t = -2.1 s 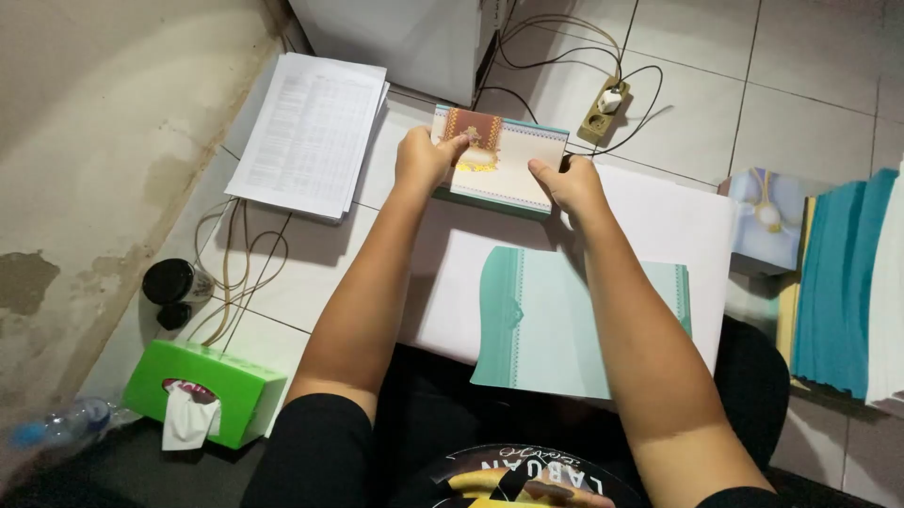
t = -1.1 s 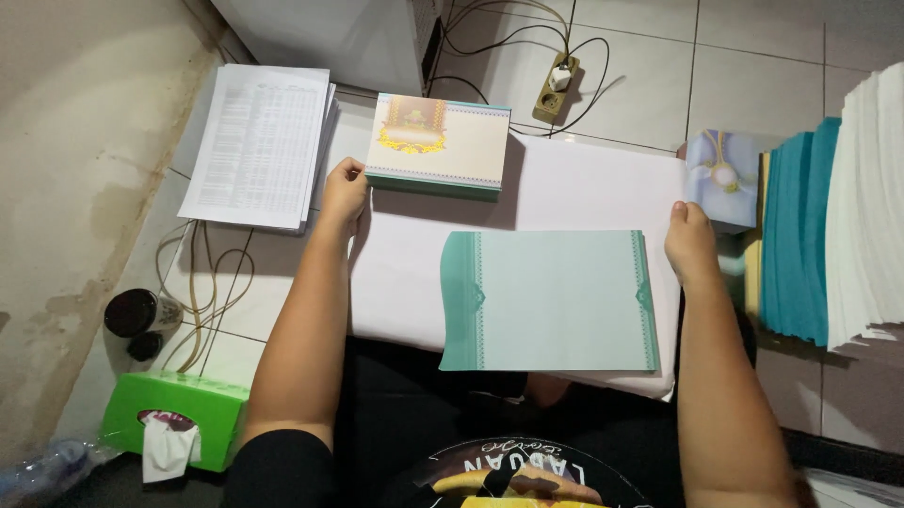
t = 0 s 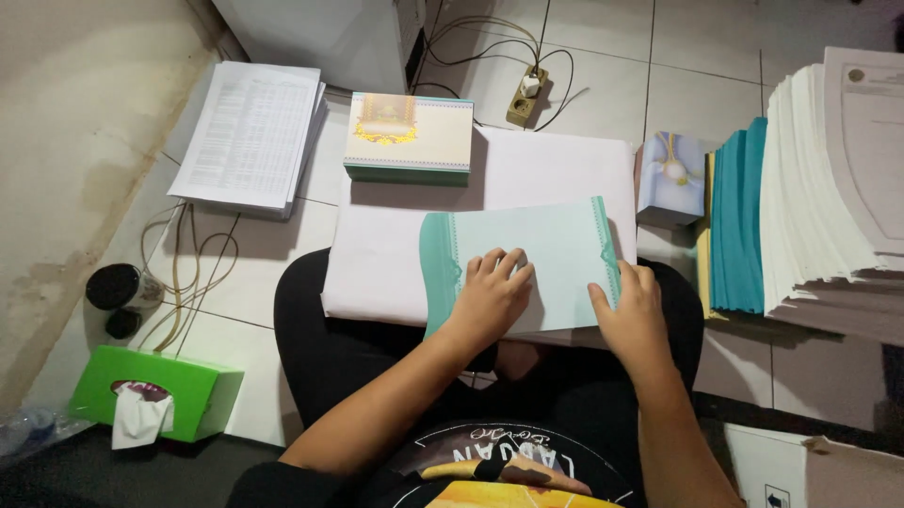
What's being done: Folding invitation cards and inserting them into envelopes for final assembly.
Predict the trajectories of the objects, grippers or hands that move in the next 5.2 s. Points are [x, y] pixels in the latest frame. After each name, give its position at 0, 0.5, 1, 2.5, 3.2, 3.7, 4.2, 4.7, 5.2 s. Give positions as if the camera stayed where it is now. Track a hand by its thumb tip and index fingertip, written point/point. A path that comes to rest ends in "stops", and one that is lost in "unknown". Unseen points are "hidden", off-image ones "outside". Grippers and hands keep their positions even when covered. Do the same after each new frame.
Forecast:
first bunch of teal invitation cards: [523, 268] [511, 263] [508, 263] [493, 273] [520, 240] [494, 271] [497, 272] [503, 263] [499, 272]
left hand: [525, 287]/[530, 267] [520, 268]/[529, 266] [514, 257]/[507, 279] [523, 263]/[516, 227] [485, 205]/[485, 206] [519, 266]/[512, 231] [507, 261]/[494, 223] [488, 271]/[505, 226] [499, 280]/[527, 240]
right hand: [592, 284]/[620, 263] [547, 318]/[529, 272] [537, 326]/[522, 274] [532, 315]/[529, 276] [609, 246]/[583, 240] [547, 289]/[517, 268] [538, 281]/[515, 245] [548, 286]/[556, 229] [543, 301]/[533, 285]

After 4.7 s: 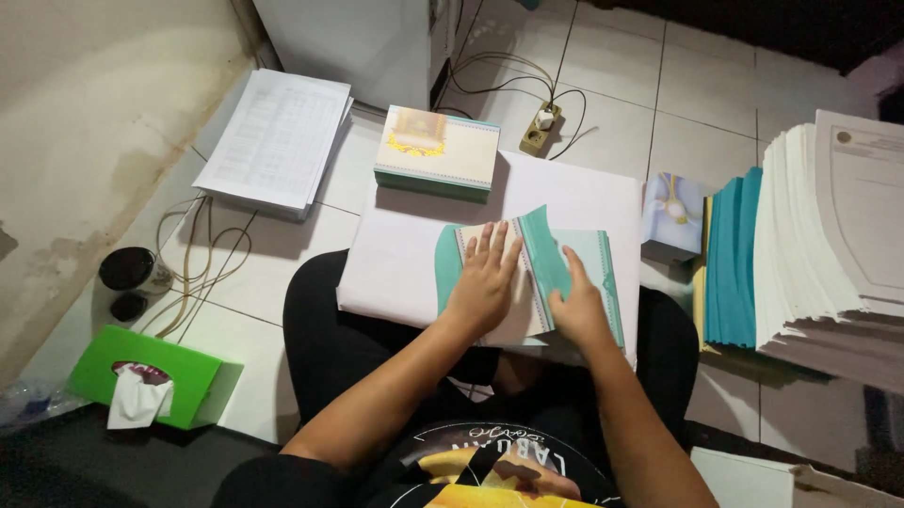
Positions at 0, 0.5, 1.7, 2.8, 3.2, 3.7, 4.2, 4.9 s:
first bunch of teal invitation cards: [511, 277] [507, 284] [514, 282] [444, 145] stops
second bunch of teal invitation cards: hidden hidden hidden [531, 279] [531, 283] [514, 282] [521, 277] [503, 283]
left hand: [499, 280]/[520, 239] [509, 290]/[539, 254] [507, 341]/[511, 306] [549, 302]/[553, 259] [552, 304]/[548, 266] [534, 274]/[544, 260] [515, 260]/[528, 253] [504, 259]/[488, 199]
right hand: [555, 300]/[566, 248] [550, 313]/[540, 298] [569, 240]/[568, 206] [569, 239]/[560, 227] [597, 296]/[623, 278] [528, 333]/[541, 285] [580, 299]/[597, 266] [529, 313]/[533, 278]

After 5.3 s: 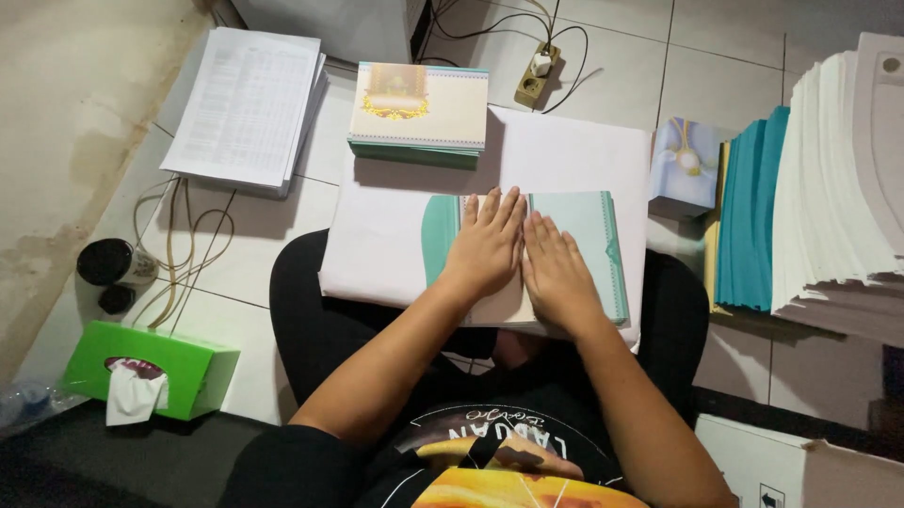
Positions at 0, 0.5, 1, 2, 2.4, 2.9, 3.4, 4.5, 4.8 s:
second bunch of teal invitation cards: [489, 257] [488, 261] [489, 262] [447, 303] [498, 268] [520, 259] [494, 281] stops
left hand: [519, 239]/[524, 203] [517, 236]/[520, 201] [516, 234]/[519, 199] [483, 320]/[490, 255] [468, 216]/[463, 243] [482, 224]/[467, 238] [493, 251]/[492, 211] [509, 257]/[503, 219] [508, 259]/[501, 220]
right hand: [524, 261]/[526, 222] [531, 298]/[532, 260] [527, 296]/[539, 256] [632, 251]/[589, 249] [622, 255]/[569, 248] [548, 269]/[576, 231] [536, 292]/[517, 270] [551, 320]/[528, 277] [530, 252]/[503, 217]

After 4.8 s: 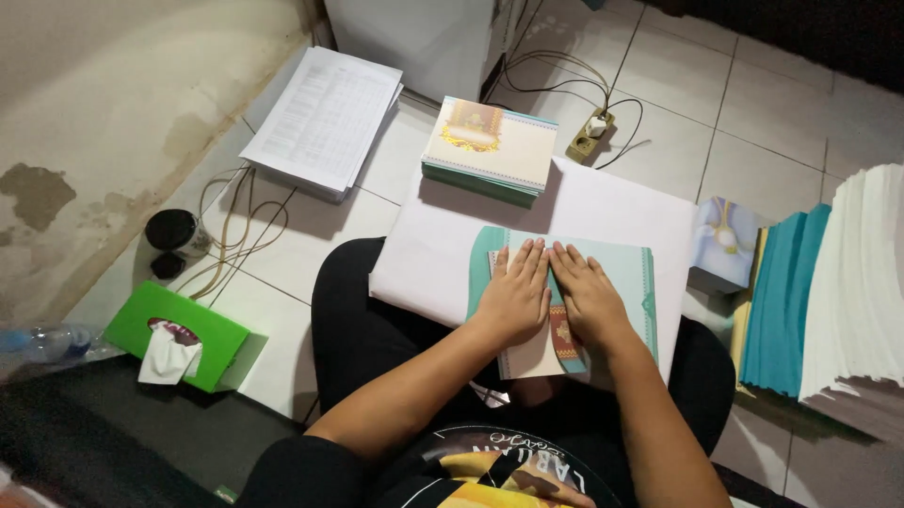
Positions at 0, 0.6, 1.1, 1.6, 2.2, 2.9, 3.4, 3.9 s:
second bunch of teal invitation cards: [537, 310] [533, 308] [544, 304] [531, 306] [530, 305] [540, 263] [496, 130] [494, 137]
left hand: [550, 292]/[547, 254] [533, 289]/[554, 249] [545, 298]/[563, 292] [543, 283]/[546, 250] [540, 280]/[546, 248] [514, 306]/[524, 294] [442, 132]/[433, 104] [579, 306]/[588, 273]
right hand: [569, 290]/[548, 252] [570, 332]/[579, 289] [606, 296]/[587, 280] [564, 332]/[558, 293] [573, 313]/[553, 274] [620, 298]/[603, 289] [586, 310]/[592, 291] [596, 311]/[605, 294]

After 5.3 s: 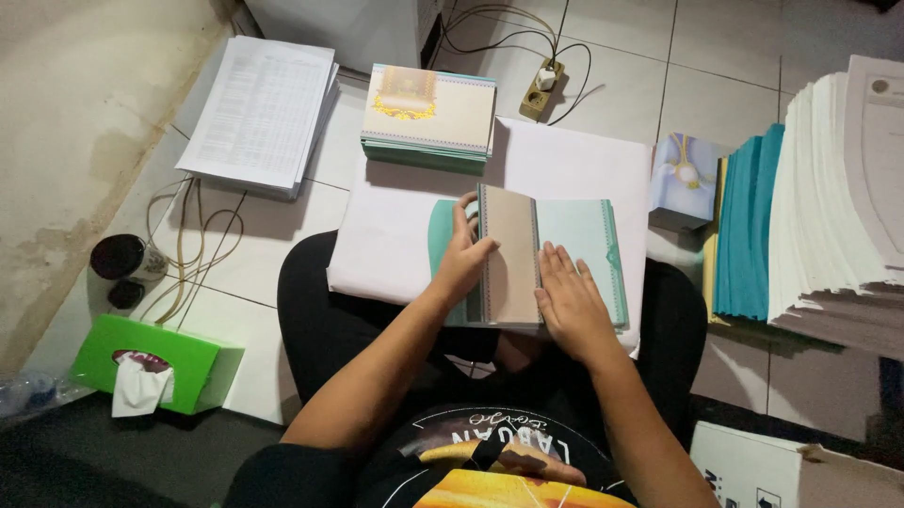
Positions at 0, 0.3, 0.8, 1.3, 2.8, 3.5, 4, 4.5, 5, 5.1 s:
left hand: [496, 248]/[480, 197] [511, 249]/[524, 213] [514, 244]/[522, 209] [497, 319]/[545, 256] [519, 247]/[513, 206] [512, 256]/[515, 215] [512, 256]/[514, 216] [511, 251]/[504, 210] [503, 258]/[526, 228] [520, 269]/[541, 254]
right hand: [536, 290]/[537, 253] [541, 295]/[537, 254] [541, 300]/[532, 258] [601, 258]/[591, 242] [543, 295]/[523, 260] [534, 261]/[516, 221] [541, 305]/[523, 262] [540, 319]/[526, 275] [559, 286]/[561, 233] [555, 276]/[555, 236]

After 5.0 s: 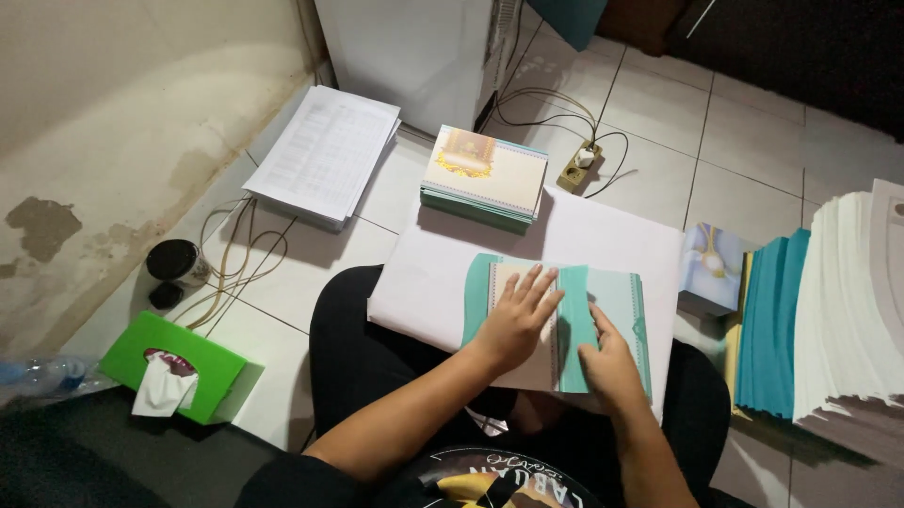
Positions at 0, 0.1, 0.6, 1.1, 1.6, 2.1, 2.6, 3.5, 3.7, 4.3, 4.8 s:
left hand: [536, 316]/[562, 291] [550, 329]/[574, 318] [553, 324]/[562, 327] [543, 317]/[542, 320] [542, 314]/[545, 283] [535, 310]/[537, 275] [530, 309]/[531, 270] [529, 304]/[527, 267] [535, 304]/[539, 268] [545, 300]/[556, 261] [561, 376]/[566, 320]
right hand: [586, 351]/[591, 301] [583, 342]/[585, 303] [581, 340]/[575, 312] [551, 348]/[550, 309] [564, 342]/[558, 309] [540, 288]/[540, 257] [545, 352]/[550, 314] [547, 319]/[553, 287] [544, 293]/[548, 261] [556, 364]/[555, 324] [581, 307]/[575, 276]

